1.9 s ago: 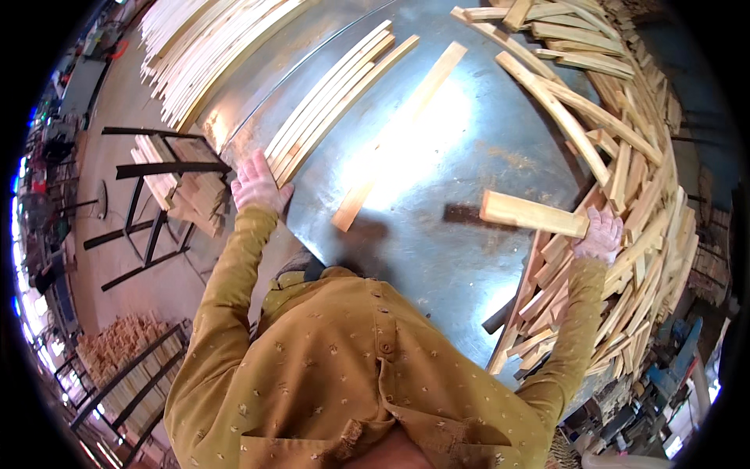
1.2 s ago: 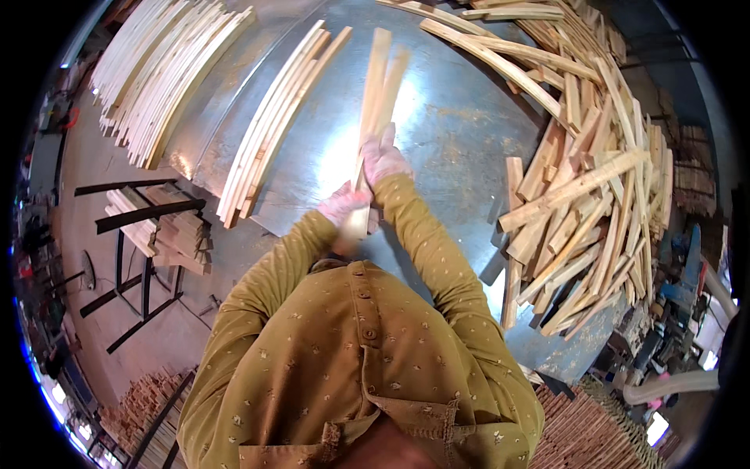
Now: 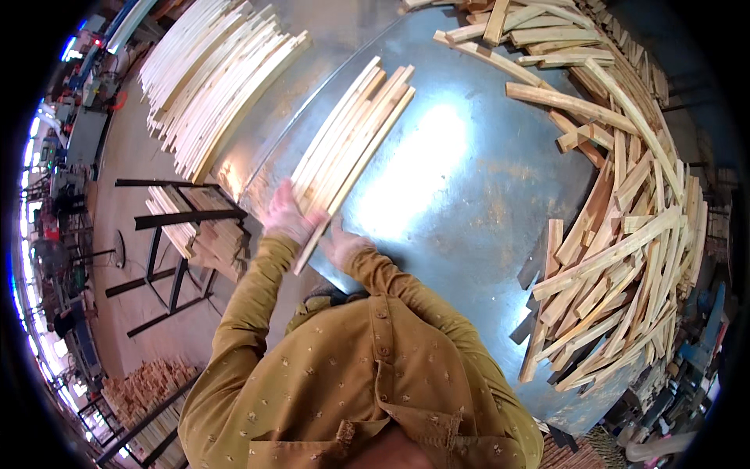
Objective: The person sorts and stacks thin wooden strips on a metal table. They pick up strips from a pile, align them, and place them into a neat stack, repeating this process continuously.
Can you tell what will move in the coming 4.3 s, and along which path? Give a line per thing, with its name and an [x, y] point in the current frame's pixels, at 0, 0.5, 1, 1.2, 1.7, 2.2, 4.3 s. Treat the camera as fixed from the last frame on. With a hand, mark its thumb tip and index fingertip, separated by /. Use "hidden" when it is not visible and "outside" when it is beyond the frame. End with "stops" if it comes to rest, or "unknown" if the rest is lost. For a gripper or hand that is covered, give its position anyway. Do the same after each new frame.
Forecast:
bundle of wooden strips: [342, 135] [342, 144] [347, 149] [343, 152] [308, 149] [283, 93] hidden
wooden strip: [361, 166] [364, 173] [414, 188] [435, 189] [437, 182] stops
left hand: [326, 220]/[282, 182] [329, 235]/[302, 181] [325, 233]/[304, 187] [323, 240]/[297, 194] [263, 193]/[300, 181] [264, 162]/[264, 148] [460, 189]/[462, 190]
right hand: [324, 245]/[339, 220] [348, 205]/[373, 195] [415, 202]/[423, 192] [431, 214]/[466, 206] [336, 204]/[351, 189] [247, 153]/[290, 124] [524, 168]/[563, 166]

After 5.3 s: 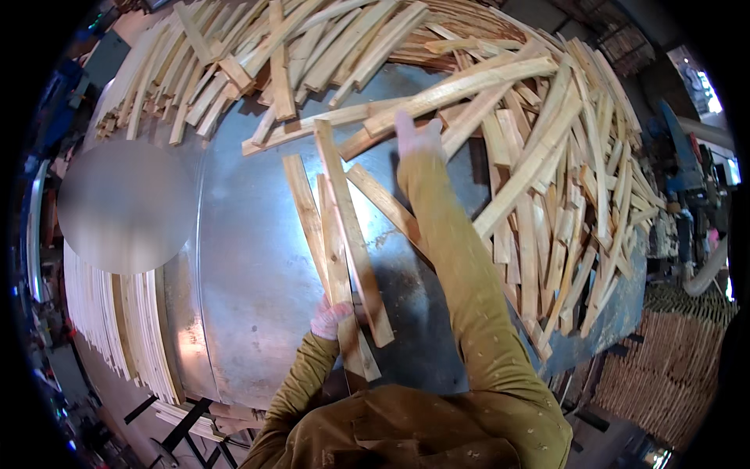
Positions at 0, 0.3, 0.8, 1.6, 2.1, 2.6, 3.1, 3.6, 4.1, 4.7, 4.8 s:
bundle of wooden strips: [314, 234] [279, 251] [276, 274] [255, 280] [259, 311] [259, 311] [259, 311] [259, 311] [259, 311] [259, 292] [259, 288]
wooden strip: [335, 252] [305, 265] [302, 296] hidden hidden hidden hidden hidden hidden hidden hidden
wooden strip: [334, 120] [334, 120] [334, 120] [338, 135] [353, 279] [335, 303] [332, 304] [340, 285] [300, 287] hidden hidden
wooden strip: hidden hidden hidden hidden hidden [382, 269] [337, 287] [349, 273] [307, 277] hidden hidden
wooden strip: hidden hidden hidden hidden hidden [422, 147] [425, 160] [352, 265] hidden hidden hidden
wooden strip: hidden hidden hidden hidden hidden hidden [510, 137] [510, 137] [390, 144] hidden hidden
wooden strip: hidden hidden hidden hidden hidden hidden hidden hidden [522, 117] [509, 121] [498, 114]
left hand: [349, 305]/[354, 285] [322, 309]/[317, 304] [306, 323]/[304, 311] [286, 357]/[243, 340] [373, 359]/[351, 324] [332, 349]/[357, 327] [356, 349]/[365, 345] [371, 334]/[347, 309] [345, 361]/[311, 339] [316, 366]/[270, 345] [304, 368]/[269, 348]
right hand: [406, 126]/[433, 137] [414, 132]/[420, 136] [348, 261]/[369, 226] [313, 155]/[311, 129] [367, 263]/[351, 215] [354, 256]/[365, 242] [404, 191]/[402, 181] [367, 319]/[355, 311] [363, 151]/[382, 161] [488, 135]/[527, 115] [522, 144]/[548, 133]

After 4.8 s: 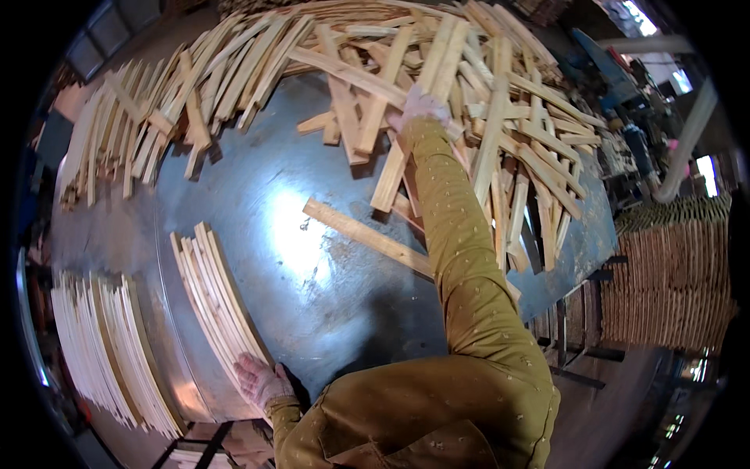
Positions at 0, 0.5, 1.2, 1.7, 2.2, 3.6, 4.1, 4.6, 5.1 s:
bundle of wooden strips: [216, 303] [224, 317] [224, 338] [223, 336] [223, 333] [229, 345] stops
wooden strip: [377, 88] [328, 242] [251, 306] [257, 296] hidden hidden hidden hidden hidden
wooden strip: [492, 135] [500, 116] [256, 309] [285, 289] [275, 292] [313, 279] [313, 279] [313, 279] [284, 287]
wooden strip: hidden hidden hidden hidden hidden [197, 382] [168, 350] [202, 347] [209, 338]
wooden strip: hidden hidden hidden hidden hidden [275, 305] [216, 366] [200, 337] [209, 326]
wooden strip: hidden hidden hidden hidden hidden [255, 266] [255, 266] [288, 297] [260, 317]
left hand: [276, 369]/[237, 355] [332, 296]/[350, 289] [292, 377]/[275, 368] [304, 367]/[260, 360] [274, 377]/[228, 380] [221, 408]/[211, 393] [190, 399]/[187, 379] [235, 391]/[214, 379] [238, 380]/[218, 366]
right hand: [395, 102]/[419, 83] [490, 169]/[517, 162] [274, 345]/[279, 311] [314, 304]/[317, 268] [288, 331]/[295, 290] [279, 319]/[286, 289] [203, 337]/[201, 345] [283, 328]/[288, 295] [291, 297]/[303, 269]

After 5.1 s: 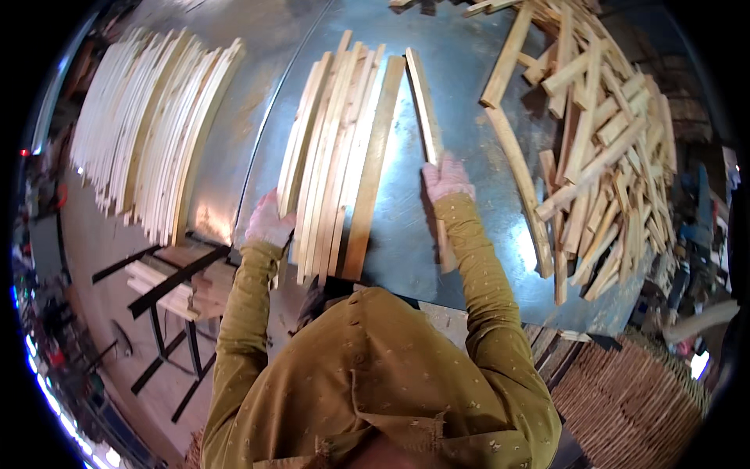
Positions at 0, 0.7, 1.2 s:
bundle of wooden strips: [334, 158] [333, 170] [327, 184]
wooden strip: [434, 152] [358, 166] hidden
wooden strip: [293, 152] [284, 160] [290, 175]
wooden strip: [373, 164] [348, 175] hidden
right hand: [427, 165]/[449, 150] [352, 161]/[375, 154] [346, 181]/[377, 158]

